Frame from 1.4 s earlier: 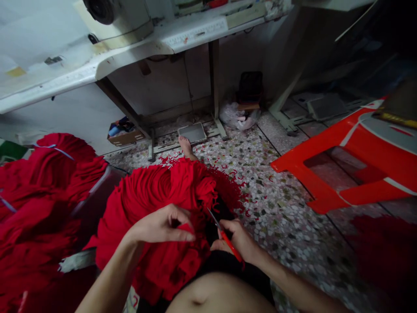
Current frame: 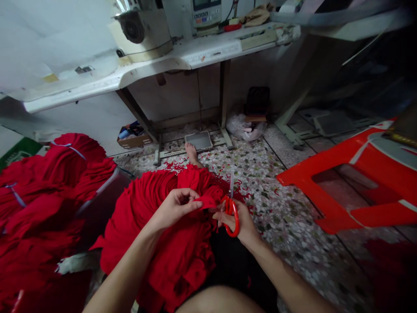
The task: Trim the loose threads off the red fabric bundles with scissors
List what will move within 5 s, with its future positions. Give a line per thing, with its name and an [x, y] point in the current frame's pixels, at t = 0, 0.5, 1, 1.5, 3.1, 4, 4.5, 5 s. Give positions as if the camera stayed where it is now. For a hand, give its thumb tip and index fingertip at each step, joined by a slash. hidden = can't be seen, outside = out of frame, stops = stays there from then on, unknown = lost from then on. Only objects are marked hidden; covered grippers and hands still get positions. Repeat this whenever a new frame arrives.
red-handled scissors: [230, 205] [239, 205] [229, 231] [226, 229] [229, 215] [226, 239] [226, 241] [234, 232]
left hand: [205, 204]/[199, 206] [214, 212]/[208, 217] [213, 207]/[211, 211] [212, 211]/[210, 215] [202, 205]/[197, 206] [211, 216]/[209, 219] [214, 222]/[212, 227] [184, 236]/[181, 242]
right hand: [212, 216]/[223, 212] [219, 209]/[228, 212] [219, 238]/[225, 237] [215, 239]/[228, 238] [213, 224]/[223, 225] [211, 246]/[223, 247] [215, 246]/[223, 247] [218, 242]/[232, 243]

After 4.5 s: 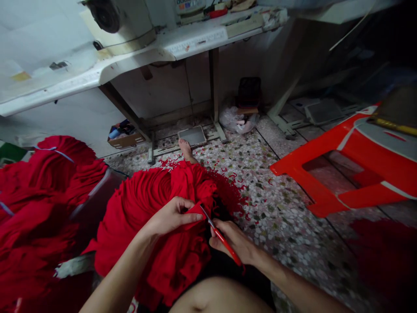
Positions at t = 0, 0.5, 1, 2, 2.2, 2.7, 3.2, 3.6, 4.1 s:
red-handled scissors: [219, 234] [227, 225] [193, 195] [219, 190] [222, 190] [218, 228] [216, 225] [217, 225] [227, 220]
left hand: [204, 217]/[204, 222] [175, 233]/[173, 239] [179, 200]/[179, 196] [200, 199]/[194, 201] [202, 204]/[198, 209] [197, 203]/[194, 207] [199, 206]/[197, 211] [205, 210]/[202, 216] [179, 230]/[180, 232]
right hand: [207, 239]/[216, 239] [211, 236]/[225, 235] [190, 199]/[195, 196] [197, 202]/[210, 197] [202, 194]/[212, 196] [207, 234]/[214, 233] [202, 231]/[216, 231] [207, 231]/[216, 229] [213, 228]/[225, 229]

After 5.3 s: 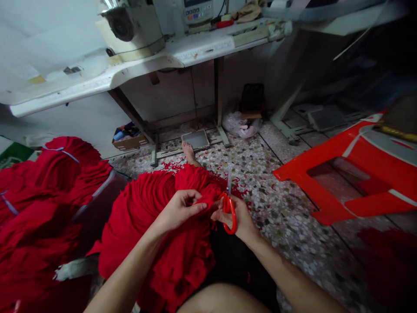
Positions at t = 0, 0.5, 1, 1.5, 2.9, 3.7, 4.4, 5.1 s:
red-handled scissors: [229, 204] [237, 205] [227, 230] [229, 233] [203, 229] [230, 207] [234, 225] [219, 225]
left hand: [208, 205]/[203, 209] [212, 210]/[206, 214] [211, 208]/[209, 212] [210, 212]/[206, 217] [188, 196]/[188, 196] [195, 199]/[191, 198] [205, 206]/[202, 210] [205, 207]/[203, 211]
right hand: [208, 217]/[220, 209] [220, 207]/[227, 212] [216, 233]/[222, 235] [218, 240]/[226, 241] [187, 237]/[195, 240] [215, 212]/[223, 213] [220, 229]/[229, 231] [207, 234]/[220, 235]

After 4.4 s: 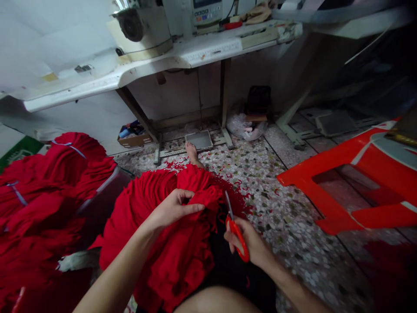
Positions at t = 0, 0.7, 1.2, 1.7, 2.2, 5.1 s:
red-handled scissors: [235, 229] [219, 228] [222, 236] [219, 234] [224, 238] [212, 220]
stack of red fabric pieces: [162, 231] [159, 233] [162, 233] [162, 231] [163, 230] [175, 206]
left hand: [206, 208]/[202, 211] [206, 209]/[204, 212] [210, 215]/[207, 219] [211, 219]/[208, 223] [212, 220]/[210, 223] [201, 195]/[198, 165]
right hand: [220, 232]/[229, 234] [207, 236]/[220, 237] [210, 241]/[218, 239] [207, 243]/[220, 242] [213, 242]/[223, 246] [192, 215]/[194, 207]

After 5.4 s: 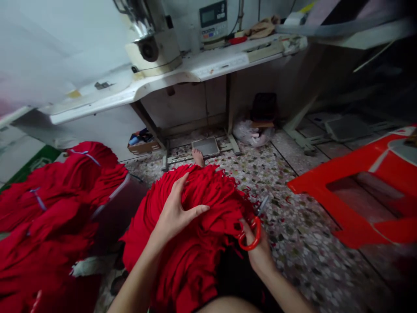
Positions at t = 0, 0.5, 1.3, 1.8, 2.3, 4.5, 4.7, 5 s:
red-handled scissors: [253, 226] [240, 240] [237, 263] [246, 250] [254, 239] [255, 274] [263, 283] [256, 277]
stack of red fabric pieces: [184, 231] [164, 252] [168, 252] [168, 262] [165, 262] [176, 261] [179, 259] [181, 260]
left hand: [205, 205]/[190, 175] [207, 288]/[207, 264] [195, 307]/[202, 292] [210, 221]/[213, 216] [218, 225]/[209, 222] [243, 254]/[236, 258] [247, 260]/[241, 263] [252, 268]/[246, 270]
right hand: [240, 219]/[241, 223] [210, 236]/[214, 235] [222, 267]/[228, 287] unknown

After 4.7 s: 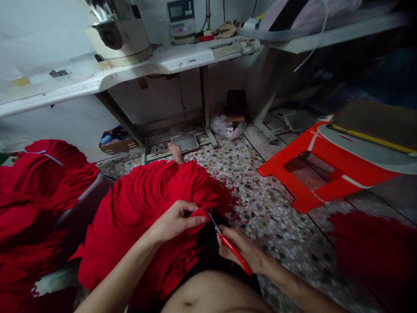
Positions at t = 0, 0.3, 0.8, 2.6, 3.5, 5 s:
red-handled scissors: [225, 240] [221, 238] [230, 225] [216, 230] [214, 232] [213, 233]
left hand: [208, 219]/[206, 225] [212, 224]/[210, 230] [178, 242]/[180, 246] [193, 200]/[191, 204] [198, 208]/[195, 215] [203, 218]/[200, 221]
right hand: [214, 249]/[223, 248] [210, 250]/[223, 247] [216, 229]/[228, 234] [204, 233]/[209, 236] [201, 238]/[211, 240] [199, 238]/[208, 238]

